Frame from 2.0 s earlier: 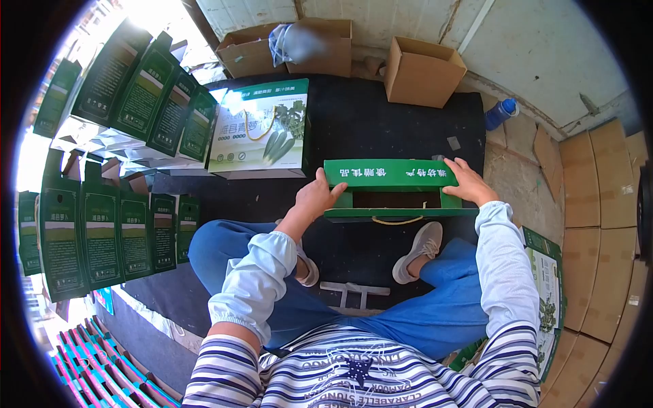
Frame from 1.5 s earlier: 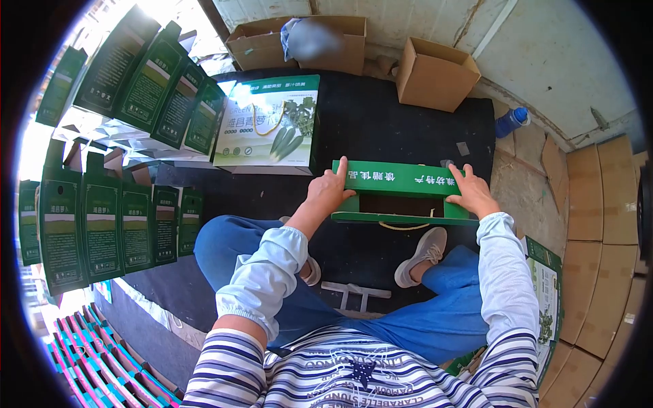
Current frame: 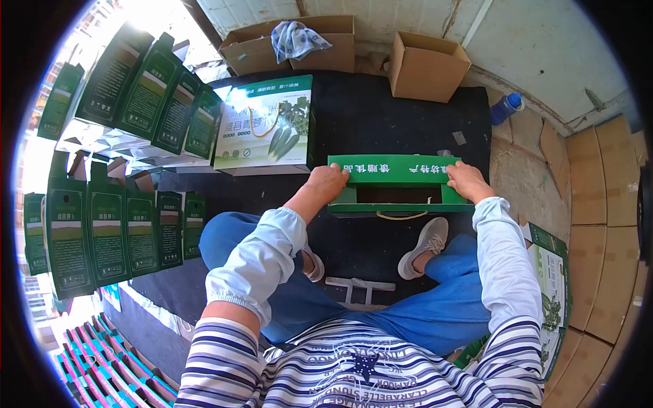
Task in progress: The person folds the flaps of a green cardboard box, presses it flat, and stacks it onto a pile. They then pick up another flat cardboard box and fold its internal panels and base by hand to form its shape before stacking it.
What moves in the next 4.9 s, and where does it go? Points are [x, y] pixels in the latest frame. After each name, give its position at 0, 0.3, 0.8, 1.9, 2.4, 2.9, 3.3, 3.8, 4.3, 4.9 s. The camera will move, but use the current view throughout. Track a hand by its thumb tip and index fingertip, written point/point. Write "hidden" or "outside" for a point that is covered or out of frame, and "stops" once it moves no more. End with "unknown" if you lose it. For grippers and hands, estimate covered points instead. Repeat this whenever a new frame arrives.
green and white cardboard gift box: [397, 186] [398, 186] [398, 186] [400, 181] [332, 121] [286, 124] [262, 112] [250, 113] [245, 111] [245, 111]
left hand: [341, 184]/[339, 177] [342, 185]/[336, 177] [344, 190]/[330, 178] [342, 221]/[337, 196] [266, 101]/[245, 103] [280, 158]/[268, 127] [279, 171]/[276, 127] [269, 160]/[264, 121] unknown
right hand: [450, 184]/[453, 177] [453, 184]/[457, 179] [452, 189]/[464, 179] [451, 216]/[454, 206] [393, 119]/[398, 134] [330, 135]/[339, 122] [300, 117]/[308, 107] [305, 134]/[311, 126] [554, 224]/[546, 185] unknown

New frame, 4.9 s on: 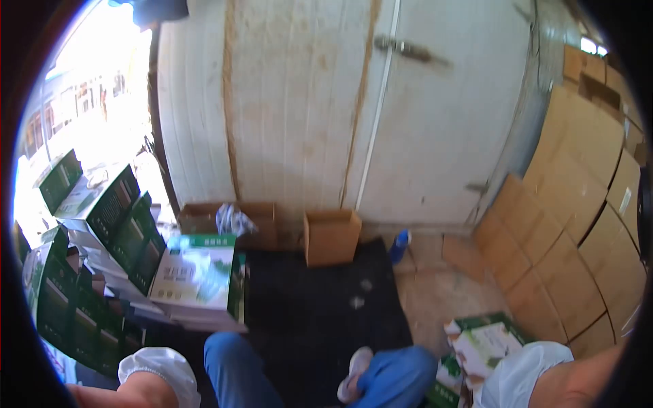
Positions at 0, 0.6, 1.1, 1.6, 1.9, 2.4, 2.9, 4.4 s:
green and white cardboard gift box: [488, 342] [488, 342] [488, 342] [488, 342] [491, 347] [490, 343] [435, 290] [300, 333]

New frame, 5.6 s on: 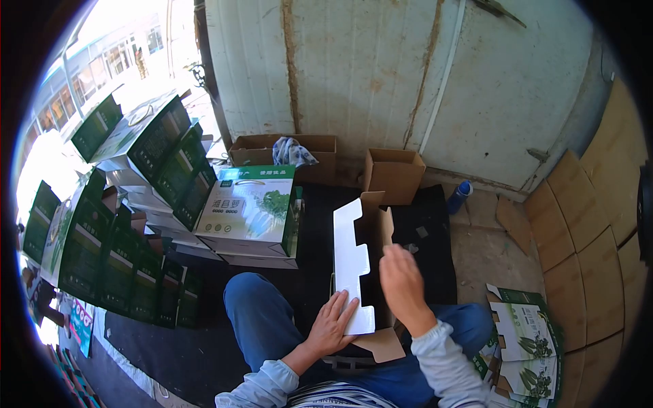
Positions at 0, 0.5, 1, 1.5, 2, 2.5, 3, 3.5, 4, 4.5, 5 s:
green and white cardboard gift box: [365, 275] [370, 273] [366, 271] [369, 271] [372, 264] [364, 266] [378, 278] [370, 273] stops
left hand: [357, 334]/[356, 300] [356, 338]/[355, 306] [357, 328]/[353, 301] [350, 324]/[351, 304] [362, 326]/[354, 303] [368, 336]/[366, 317] [348, 339]/[363, 320] [347, 317]/[344, 300] [341, 297]/[333, 275] [353, 310]/[347, 288] [310, 275]/[300, 270]
right hand: [389, 271]/[390, 258] [383, 219]/[374, 203] [370, 256]/[372, 255] [398, 330]/[387, 312] [378, 293]/[379, 271] [373, 212]/[373, 198] [415, 238]/[407, 236] [427, 265]/[432, 273] [409, 267]/[414, 242] [401, 290]/[399, 267] [429, 236]/[429, 238]

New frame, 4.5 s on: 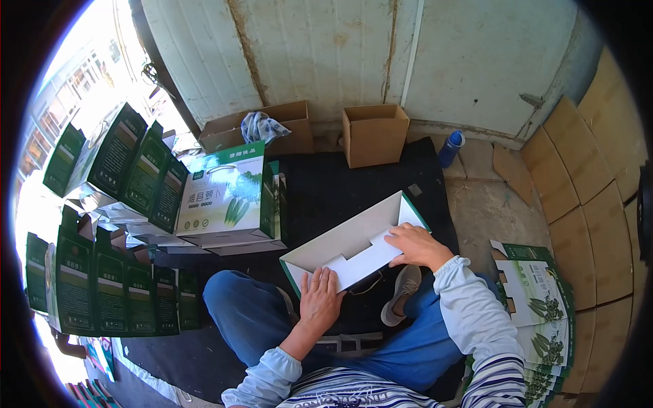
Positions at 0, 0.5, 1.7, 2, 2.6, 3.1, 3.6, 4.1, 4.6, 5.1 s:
green and white cardboard gift box: [354, 245] [353, 249] [352, 223] [356, 251] [355, 258] [357, 260] [353, 261] [354, 260] [356, 259] [351, 262]
left hand: [342, 294]/[332, 271] [288, 263]/[278, 258] [273, 256]/[283, 252] [292, 265]/[293, 261] [294, 251]/[287, 260] [294, 253]/[287, 255] [291, 252]/[285, 252] [298, 246]/[291, 252] [315, 271]/[308, 261] [306, 276]/[301, 266]
right hand: [393, 266]/[389, 239] [419, 200]/[420, 201] [430, 219]/[419, 223] [429, 218]/[418, 226] [411, 248]/[415, 238] [402, 245]/[402, 229] [400, 241]/[396, 224] [397, 244]/[394, 225] [401, 244]/[398, 232] [395, 236]/[399, 218]

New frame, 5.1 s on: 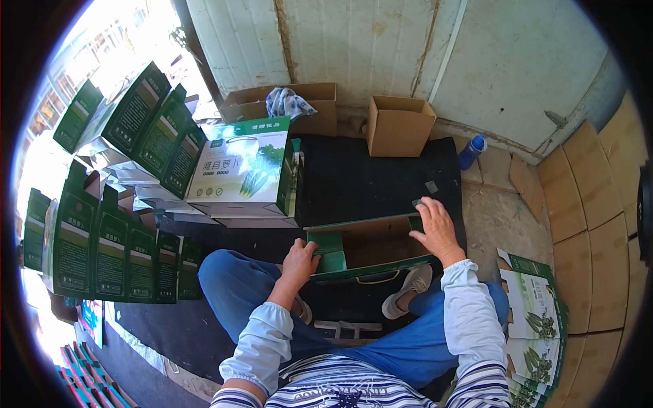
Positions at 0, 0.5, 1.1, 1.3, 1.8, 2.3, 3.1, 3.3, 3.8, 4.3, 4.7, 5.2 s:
green and white cardboard gift box: [367, 248] [368, 253] [368, 252] [368, 254] [376, 255] [386, 251] [382, 253] [378, 253] [373, 251] [381, 232] [324, 163] [259, 159]
left hand: [318, 257]/[315, 247] [323, 258]/[310, 238] [337, 257]/[328, 225] [336, 257]/[328, 225] [338, 256]/[333, 224] [341, 254]/[340, 222] [340, 256]/[341, 223] [340, 260]/[339, 224] [308, 254]/[299, 233] [320, 252]/[313, 234] [257, 150]/[238, 133] [280, 208]/[264, 170]
right hand: [415, 228]/[421, 210] [409, 247]/[410, 224] [407, 247]/[405, 216] [407, 245]/[406, 220] [407, 245]/[406, 222] [440, 226]/[446, 231] [423, 246]/[433, 238] [427, 246]/[435, 242] [446, 255]/[445, 250] [428, 239]/[429, 234] [392, 168]/[392, 179] [303, 169]/[313, 160]

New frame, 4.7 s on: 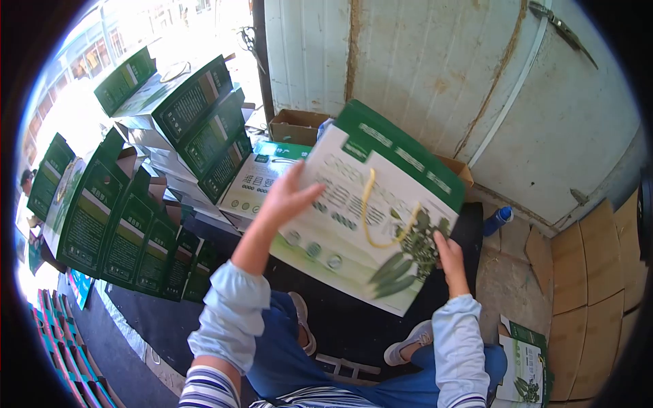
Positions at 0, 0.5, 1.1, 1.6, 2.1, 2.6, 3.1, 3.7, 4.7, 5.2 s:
green and white cardboard gift box: [367, 209] [303, 188] [273, 170] [279, 167] [275, 169] [275, 169] [275, 169] [275, 169] [275, 169] [272, 175]
green and white cardboard gift box: [523, 362] [523, 362] [523, 362] [523, 362] [522, 364] [525, 363] [502, 302] [438, 280] [428, 301] [428, 301]
left hand: [322, 189]/[302, 164] [325, 248]/[318, 207] [308, 222]/[296, 188] [320, 227]/[325, 192] [319, 285]/[318, 261] [307, 282]/[294, 264] [310, 280]/[299, 262] [308, 280]/[300, 261] [309, 236]/[306, 196] [308, 223]/[307, 188]
right hand: [437, 233]/[432, 242] [354, 215]/[363, 207] [318, 214]/[325, 205] [430, 353]/[426, 343] [502, 399]/[502, 399] [515, 384]/[514, 382] [559, 340]/[557, 336] [481, 322]/[476, 314] [332, 209]/[339, 213] [330, 210]/[327, 213]

